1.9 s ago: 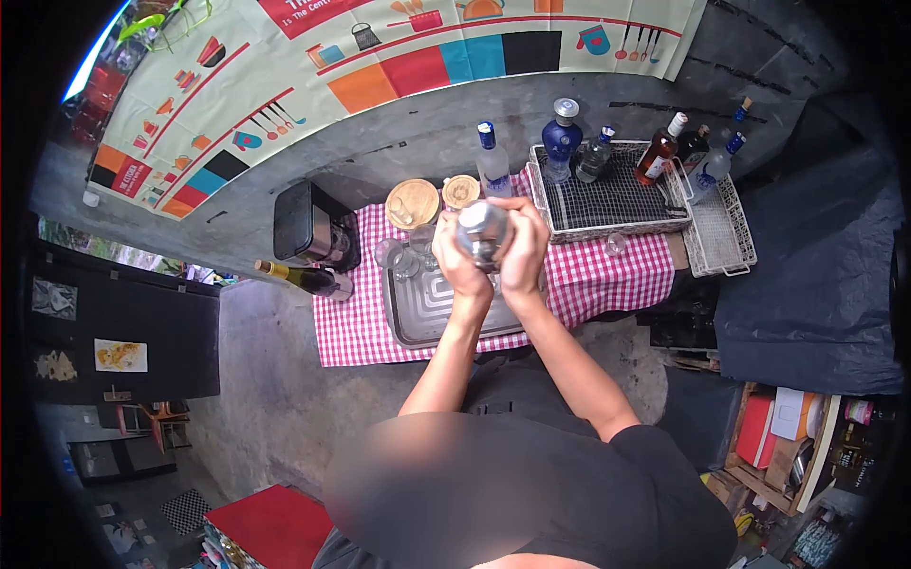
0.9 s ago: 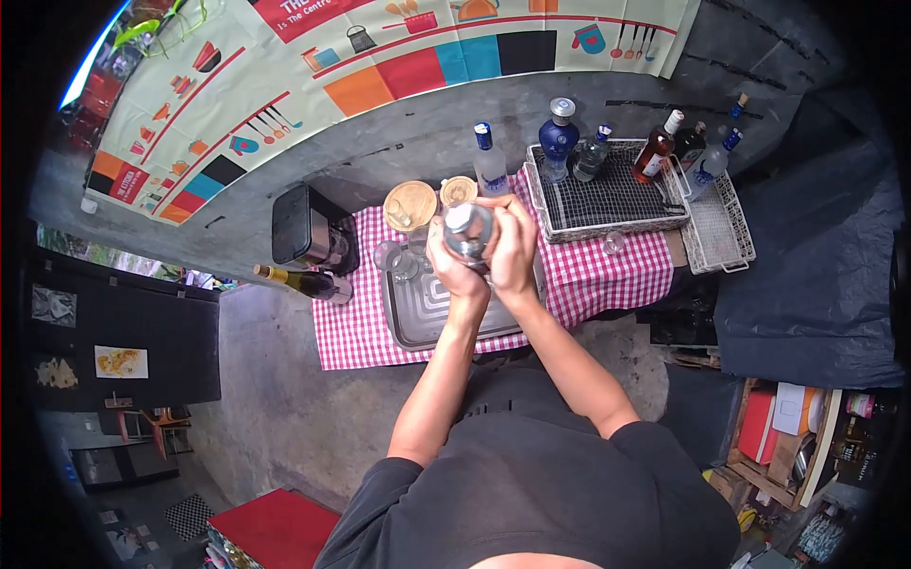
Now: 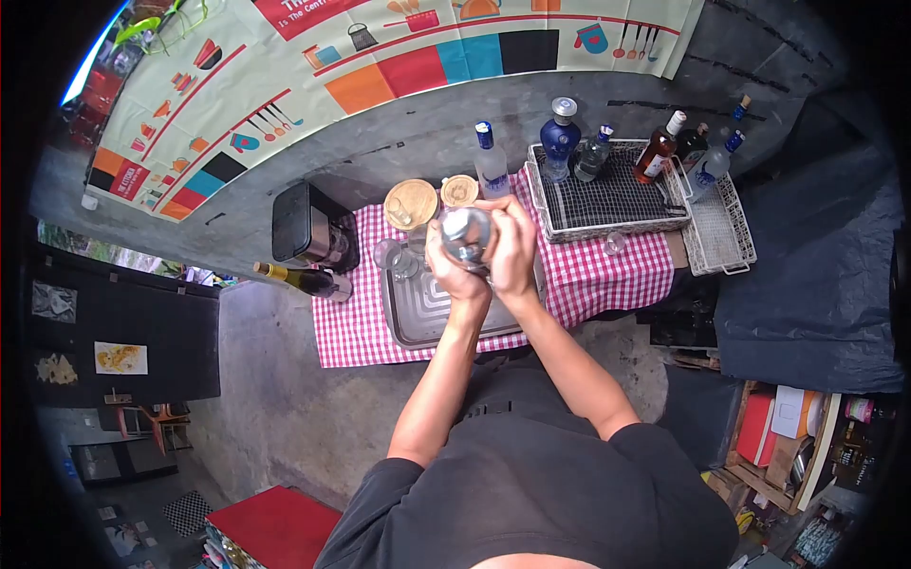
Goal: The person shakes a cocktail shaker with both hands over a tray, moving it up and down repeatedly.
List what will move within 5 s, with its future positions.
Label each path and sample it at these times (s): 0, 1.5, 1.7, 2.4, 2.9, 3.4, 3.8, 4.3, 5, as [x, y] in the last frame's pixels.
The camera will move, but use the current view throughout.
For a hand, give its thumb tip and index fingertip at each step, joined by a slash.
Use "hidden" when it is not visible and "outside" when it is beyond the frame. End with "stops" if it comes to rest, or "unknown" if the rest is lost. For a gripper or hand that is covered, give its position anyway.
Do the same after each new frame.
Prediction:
stainless steel cocktail shaker: [465, 236] [503, 228] [463, 237] [501, 229] [494, 235] [466, 242] [481, 239] [459, 238] [498, 223]
left hand: [434, 227]/[456, 220] [463, 214]/[475, 223] [439, 232]/[458, 223] [459, 218]/[473, 222] [456, 221]/[472, 227] [444, 231]/[463, 229] [446, 223]/[463, 227] [437, 232]/[465, 228] [454, 213]/[466, 222]
right hand: [502, 210]/[482, 215] [524, 219]/[501, 214] [500, 212]/[486, 214] [523, 216]/[501, 215] [527, 214]/[498, 210] [500, 221]/[482, 223] [516, 215]/[495, 217] [498, 213]/[484, 216] [519, 209]/[500, 209]

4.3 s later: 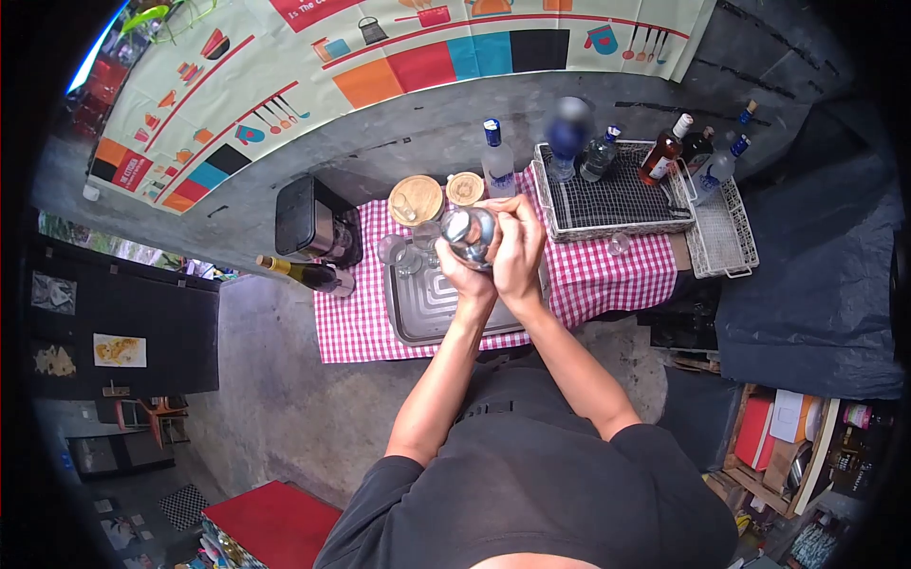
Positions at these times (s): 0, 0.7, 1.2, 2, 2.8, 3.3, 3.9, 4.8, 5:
stainless steel cocktail shaker: [468, 235] [507, 220] [479, 226] [493, 211] [494, 213] [472, 217] [461, 222] [479, 217] [462, 221]
left hand: [446, 228]/[474, 224] [464, 209]/[475, 218] [442, 203]/[462, 210] [459, 189]/[465, 199] [456, 192]/[466, 202] [439, 198]/[456, 205] [423, 206]/[448, 206] stops
right hand: [508, 210]/[494, 213] [528, 206]/[509, 206] [515, 207]/[494, 208] [521, 200]/[494, 193] [517, 200]/[497, 192] [512, 202]/[487, 199] [506, 202]/[485, 200] [515, 207]/[493, 199] [501, 207]/[479, 203]

